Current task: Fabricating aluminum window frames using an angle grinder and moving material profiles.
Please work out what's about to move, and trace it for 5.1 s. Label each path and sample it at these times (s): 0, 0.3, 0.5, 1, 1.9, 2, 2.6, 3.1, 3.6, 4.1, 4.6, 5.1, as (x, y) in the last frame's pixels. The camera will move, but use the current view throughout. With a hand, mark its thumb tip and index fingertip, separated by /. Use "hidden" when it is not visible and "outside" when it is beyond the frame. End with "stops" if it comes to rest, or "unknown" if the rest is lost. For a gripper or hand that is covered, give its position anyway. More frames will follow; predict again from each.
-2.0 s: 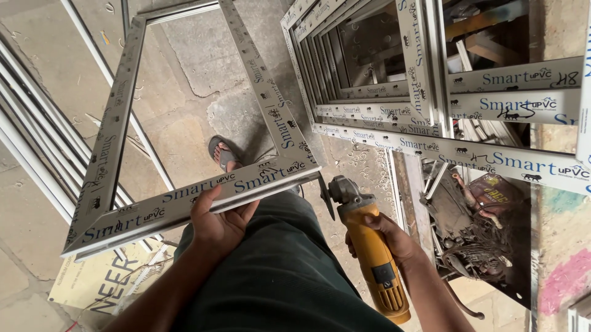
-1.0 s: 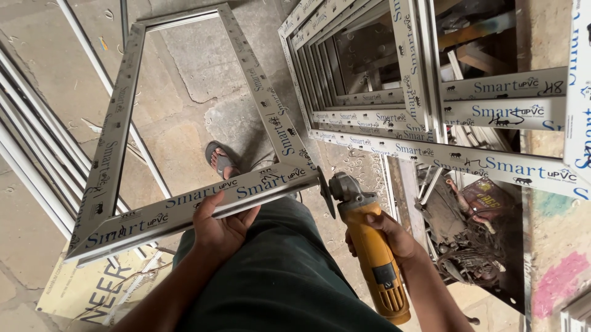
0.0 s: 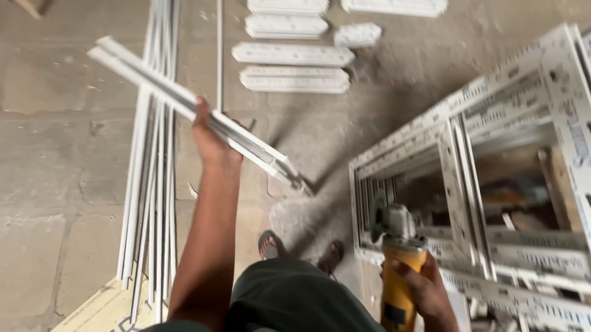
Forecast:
white rectangular window frame: (203, 118) (229, 112) (234, 111) (251, 105) (266, 100) (268, 99) (267, 98) (264, 104) (296, 99) (305, 111) stops
yellow angle grinder: (400, 267) (353, 215) (336, 207) (366, 211) (352, 217) (356, 213) (390, 219) (409, 271) (394, 277) (367, 280) (362, 271) (362, 269)
left hand: (198, 99)/(216, 113) (226, 80)/(236, 79) (234, 84)/(247, 80) (260, 75)/(270, 80) (278, 76)/(288, 79) (280, 75)/(287, 80) (284, 83)/(283, 82) (285, 98)/(276, 87) (313, 110)/(297, 87) (321, 118)/(300, 92) (324, 125)/(304, 99) (323, 125)/(305, 100)
right hand: (396, 263)/(393, 253) (338, 221)/(349, 201) (319, 215)/(341, 188) (346, 219)/(374, 203) (335, 231)/(356, 208) (340, 227)/(358, 202) (373, 230)/(399, 210) (409, 262)/(408, 257) (400, 260)/(376, 251) (366, 257)/(348, 257) (362, 245)/(344, 250) (359, 243)/(342, 250)

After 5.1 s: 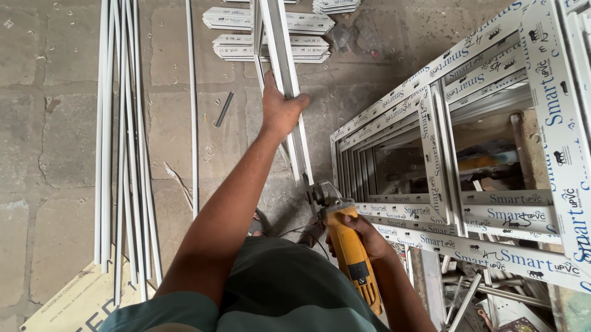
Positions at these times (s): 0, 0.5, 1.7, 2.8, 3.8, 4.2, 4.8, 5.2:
white rectangular window frame: (284, 83) (285, 83) (282, 86) (280, 86) (269, 50) (244, 94) (174, 193) (192, 190)
yellow angle grinder: (349, 243) (349, 244) (348, 244) (346, 244) (358, 247) (385, 235) (402, 250) (381, 246)
left hand: (303, 97)/(283, 70) (305, 98)/(282, 69) (302, 100)/(283, 74) (299, 102)/(280, 76) (292, 76)/(270, 50) (239, 113)/(244, 93) (237, 208)/(236, 169) (268, 197)/(261, 173)
right hand: (346, 217)/(329, 225) (348, 219)/(330, 228) (346, 219)/(329, 225) (342, 219)/(326, 226) (359, 254)/(344, 252) (387, 241)/(381, 235) (392, 250)/(401, 226) (363, 249)/(385, 227)

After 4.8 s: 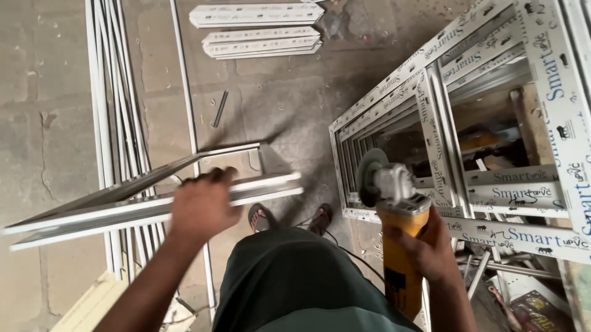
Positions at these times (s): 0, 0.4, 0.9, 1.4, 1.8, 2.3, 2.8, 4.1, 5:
white rectangular window frame: (166, 198) (183, 194) (188, 194) (190, 198) (187, 198) (191, 197) (197, 197) (221, 222) (191, 224)
yellow angle grinder: (402, 229) (380, 227) (387, 224) (377, 200) (380, 188) (379, 190) (381, 187) (390, 328) (379, 318)
left hand: (233, 206)/(226, 168) (262, 192)/(252, 169) (271, 187)/(257, 169) (276, 192)/(264, 168) (274, 191)/(259, 174) (276, 189)/(262, 169) (280, 192)/(267, 172) (277, 285)/(277, 259) (245, 274)/(248, 240)
right hand: (391, 230)/(399, 205) (362, 232)/(382, 208) (367, 222)/(391, 204) (356, 198)/(388, 179) (357, 185)/(389, 166) (357, 187)/(392, 169) (359, 183)/(388, 164) (381, 304)/(367, 300) (373, 300)/(360, 301)

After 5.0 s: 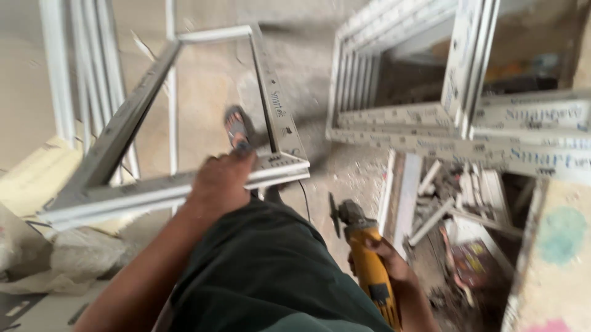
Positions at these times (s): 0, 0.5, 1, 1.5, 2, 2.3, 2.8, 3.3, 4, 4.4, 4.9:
white rectangular window frame: (194, 124) (48, 17) (52, 49) (60, 62) (65, 63) (65, 61) (48, 50) (51, 42) (56, 35) stops
yellow angle grinder: (368, 258) (367, 159) (269, 100) (270, 62) (261, 98) (298, 75) (318, 61) (266, 107) (295, 117) (325, 93) (269, 120)
left hand: (246, 191)/(254, 157) (89, 27)/outside (64, 64)/(67, 22) (61, 70)/(67, 37) (66, 66)/(77, 33) (73, 63)/(80, 29) (93, 53)/(80, 21) (103, 47)/(95, 14) (117, 45)/(112, 16) (114, 43)/(117, 14) (117, 59)/(121, 29)
right hand: (368, 242)/(351, 240) (362, 158)/(352, 141) (251, 120)/(267, 71) (248, 83)/(264, 30) (243, 123)/(253, 67) (269, 94)/(285, 39) (288, 89)/(296, 30) (254, 135)/(265, 85) (277, 140)/(294, 82) (296, 113)/(319, 66) (257, 141)/(272, 99)

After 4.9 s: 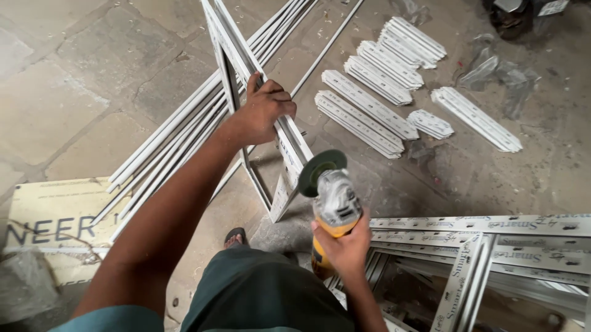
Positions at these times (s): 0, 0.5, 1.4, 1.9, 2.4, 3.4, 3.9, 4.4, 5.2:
white rectangular window frame: (261, 106) (259, 111) (344, 120) (359, 132) (358, 135) stops
yellow angle grinder: (332, 217) (362, 252) (384, 293) (348, 297) (344, 286) stops
left hand: (273, 132)/(289, 123) (284, 97)/(277, 100) (358, 136)/(350, 124) (372, 143)/(359, 130) (368, 148)/(359, 134) stops
right hand: (316, 224)/(342, 205) (365, 242)/(364, 232) (401, 275)/(374, 267) (355, 274)/(340, 274) (351, 259)/(335, 260) (353, 255)/(336, 259) (352, 254)/(336, 259) stops

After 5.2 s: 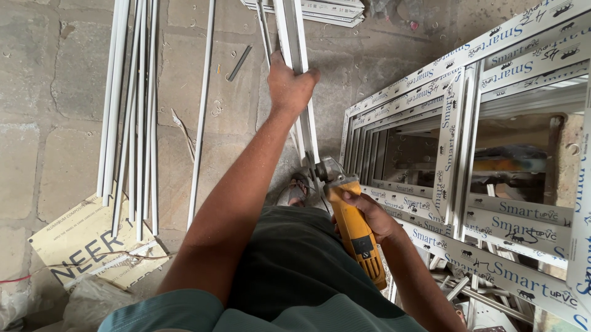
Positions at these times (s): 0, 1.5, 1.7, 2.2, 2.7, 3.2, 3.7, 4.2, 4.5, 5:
white rectangular window frame: (295, 65) (294, 63) (294, 62) (296, 63) (294, 64) (294, 50) (265, 30) (258, 40) (257, 41) (288, 19)
yellow angle grinder: (354, 221) (357, 218) (356, 218) (359, 220) (359, 221) (369, 245) (406, 237) (396, 227) (385, 224) (399, 218)
left hand: (315, 74)/(296, 59) (315, 72)/(296, 56) (316, 72)/(297, 56) (316, 73)/(296, 55) (314, 75)/(297, 59) (314, 60)/(297, 47) outside/(275, 18) (280, 10)/(264, 23) (281, 15)/(241, 18) (319, 24)/(286, 12)
right hand: (347, 194)/(336, 199) (348, 193)/(338, 194) (350, 193)/(337, 198) (349, 194)/(338, 198) (352, 197)/(340, 201) (368, 222)/(353, 220) (414, 233)/(390, 220) (401, 215)/(382, 209) (387, 210)/(371, 204) (386, 211)/(403, 192)

